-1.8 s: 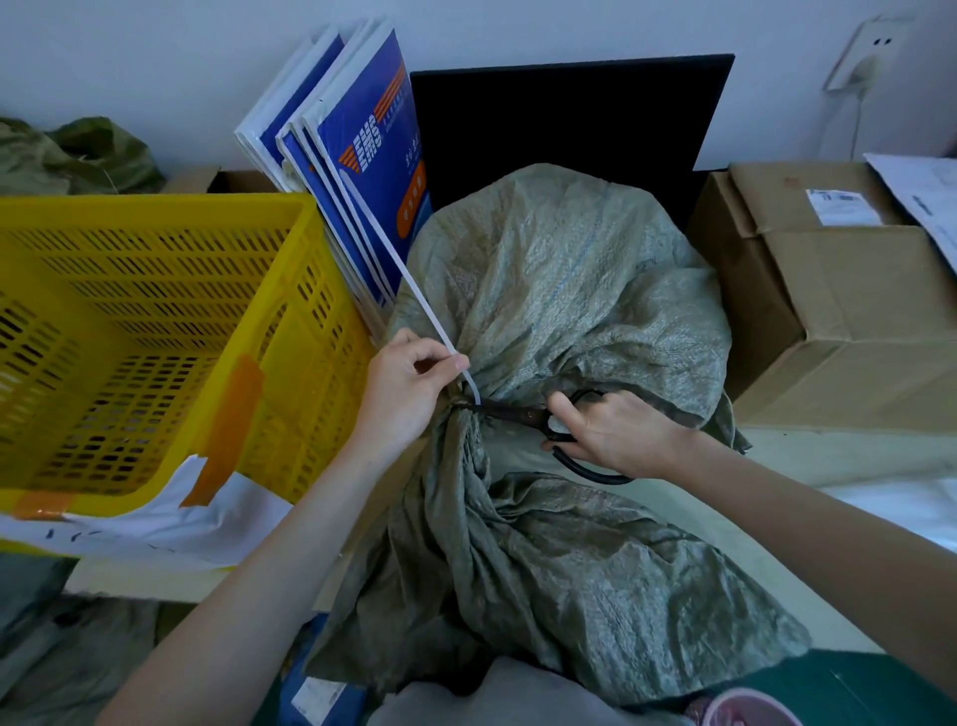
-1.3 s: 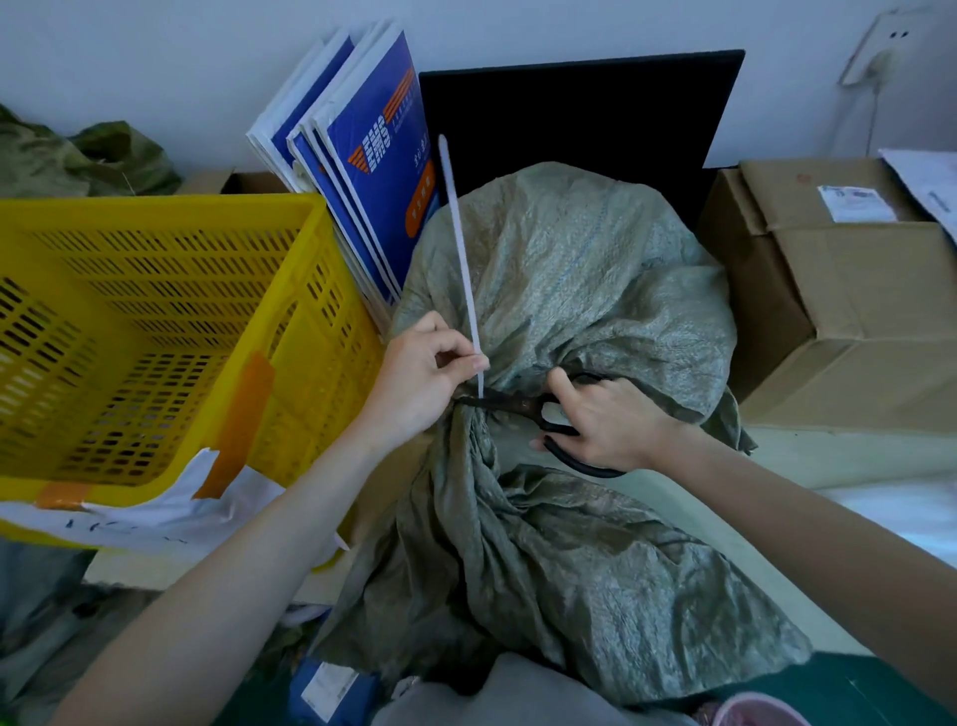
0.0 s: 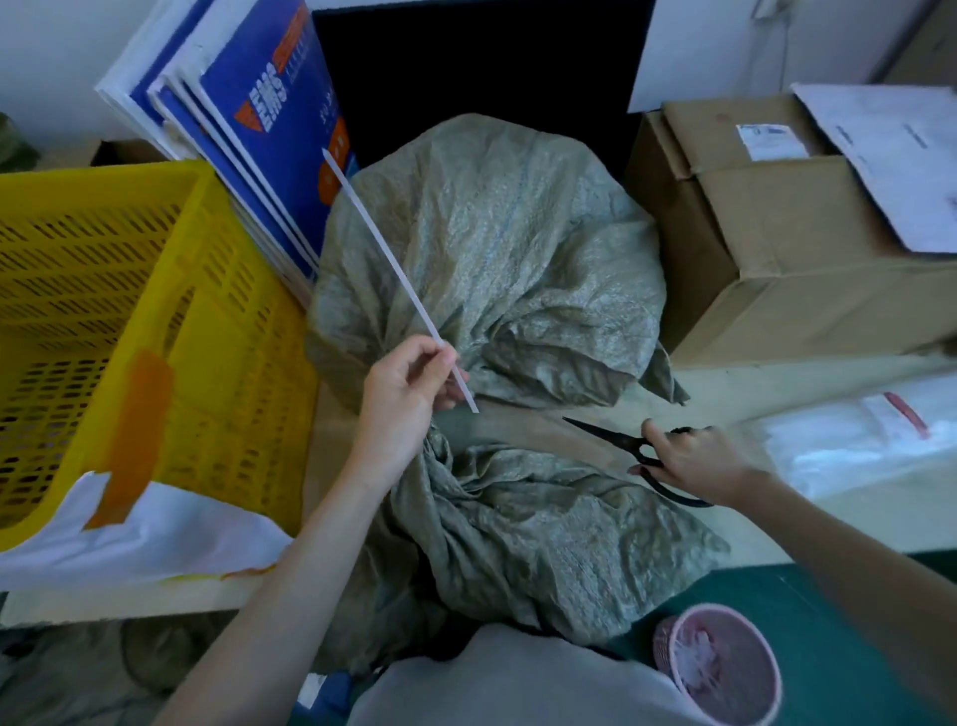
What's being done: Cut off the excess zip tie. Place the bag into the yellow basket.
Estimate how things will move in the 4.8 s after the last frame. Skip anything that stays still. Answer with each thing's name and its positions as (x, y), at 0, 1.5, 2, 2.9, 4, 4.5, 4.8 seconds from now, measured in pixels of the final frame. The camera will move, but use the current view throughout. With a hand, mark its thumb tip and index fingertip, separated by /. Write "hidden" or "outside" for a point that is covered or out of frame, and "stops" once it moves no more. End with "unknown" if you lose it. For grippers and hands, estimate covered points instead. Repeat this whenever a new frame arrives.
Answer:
black scissors: (640, 448) (690, 452) stops
white zip tie tail: (401, 280) hidden (811, 599) hidden hidden hidden hidden
left hand: (446, 353)/(459, 366) (618, 463)/(612, 482) (716, 542)/(700, 562) (804, 611)/(799, 628) (627, 440)/(640, 457) (442, 406)/(446, 397) (433, 446)/(346, 430)
right hand: (628, 455)/(657, 432) (710, 432)/(697, 419) (857, 619)/(838, 616) outside (716, 503)/(708, 494) (555, 412)/(544, 407) (481, 383)/(463, 359)

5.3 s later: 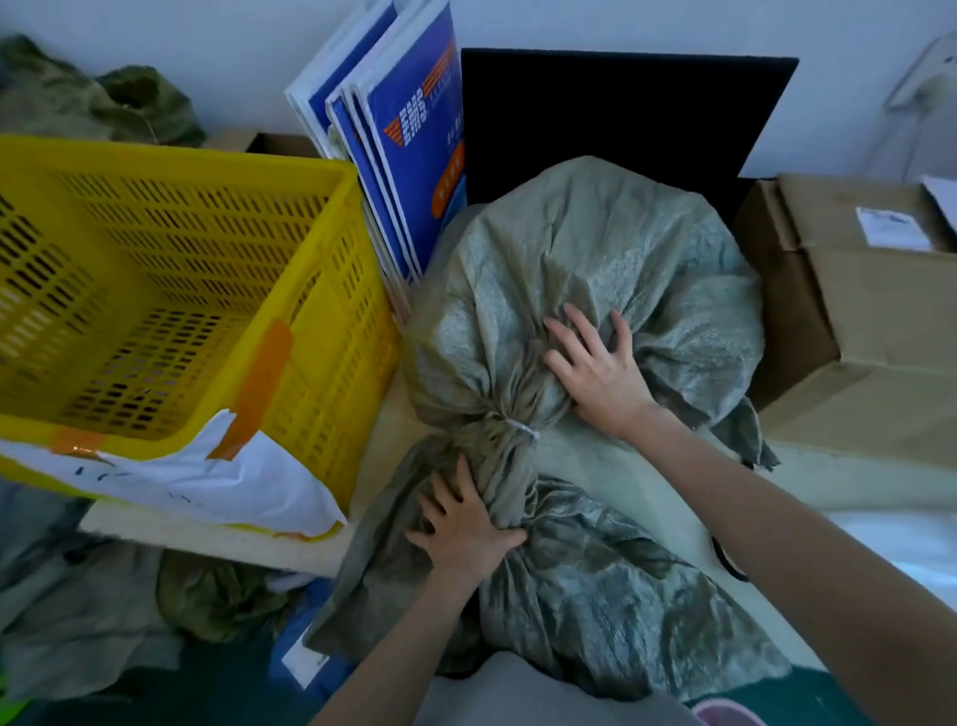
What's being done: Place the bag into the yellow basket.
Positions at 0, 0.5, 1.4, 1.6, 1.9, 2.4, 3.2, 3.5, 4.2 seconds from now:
green woven sack: (553, 397) (550, 373) (580, 313) (577, 332) (565, 341) (557, 337) (563, 306) (565, 293) (607, 236)
left hand: (531, 530)/(455, 456) (450, 473)/(422, 445) (510, 187)/(549, 95) (571, 218)/(591, 174) (566, 238)/(582, 197) (545, 294)/(529, 214) (504, 252)/(537, 192) (513, 223)/(559, 173) outside
right hand: (590, 397)/(569, 360) (580, 355)/(565, 352) (598, 364)/(613, 348) (614, 339)/(633, 314) (599, 305)/(621, 192) (624, 268)/(616, 240) (626, 316)/(652, 193) (683, 282)/(673, 203) outside

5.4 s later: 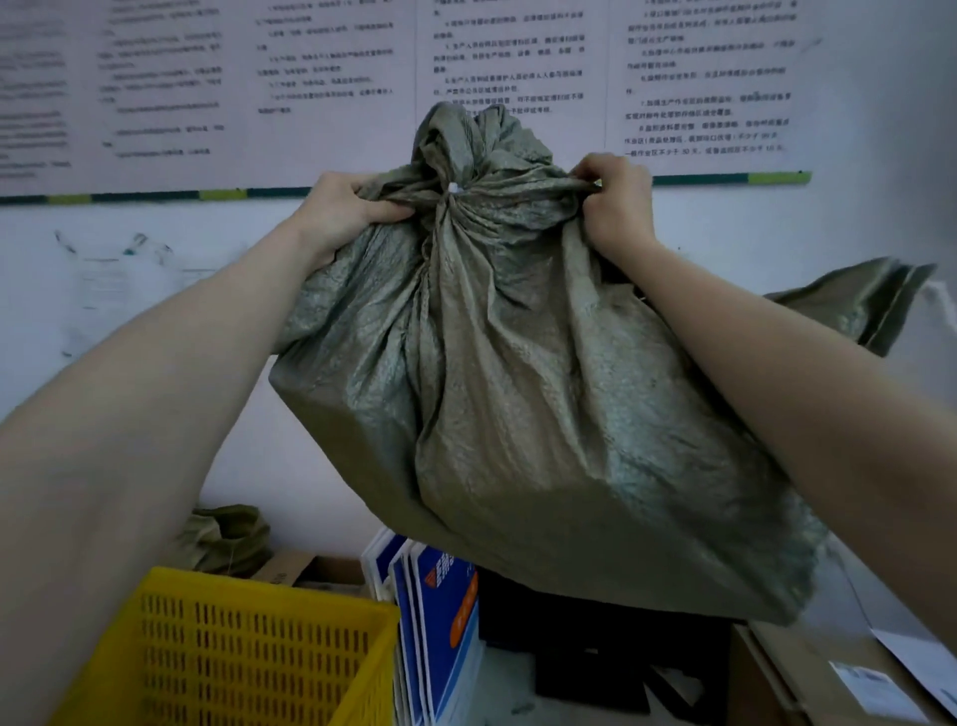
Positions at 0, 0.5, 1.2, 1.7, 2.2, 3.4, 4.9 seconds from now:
green woven sack: (523, 389) (468, 380) (274, 473) (85, 575) (74, 637) (45, 697) (65, 724)
left hand: (412, 214)/(415, 186) (323, 182)/(315, 159) (96, 255)/(108, 227) outside outside outside/(2, 651) outside/(76, 662)
right hand: (602, 208)/(569, 188) (534, 198)/(503, 165) (340, 270)/(310, 245) (196, 364)/(172, 343) (193, 457)/(167, 442) outside outside

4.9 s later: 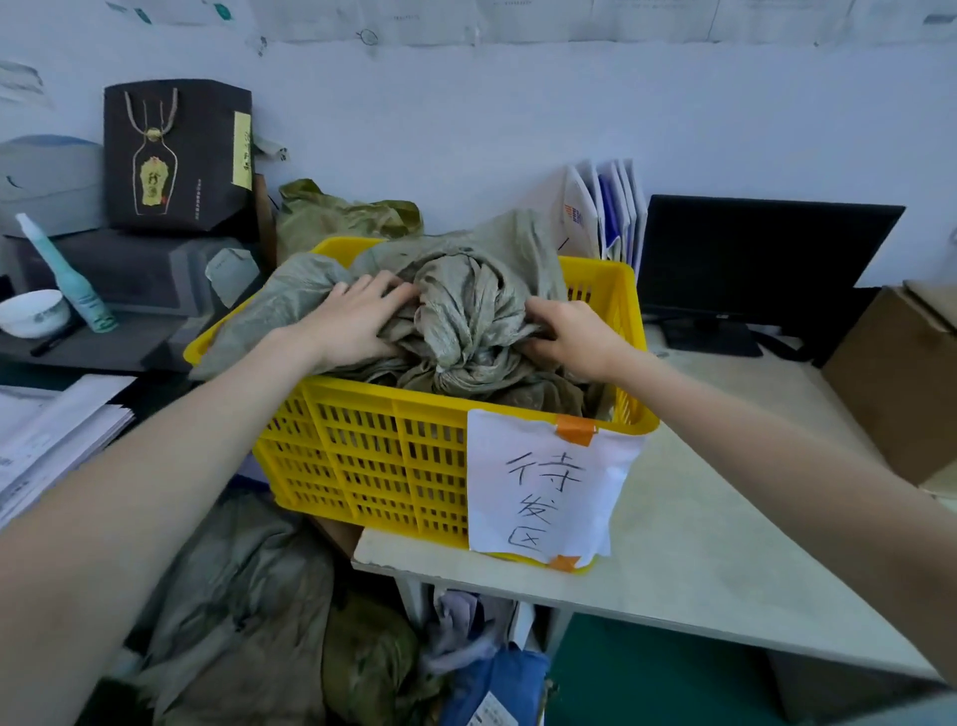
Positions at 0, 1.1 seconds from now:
green woven sack: (441, 322) (458, 313)
left hand: (407, 350)/(415, 286) (438, 323)/(478, 286)
right hand: (522, 346)/(523, 328) (564, 395)/(557, 379)

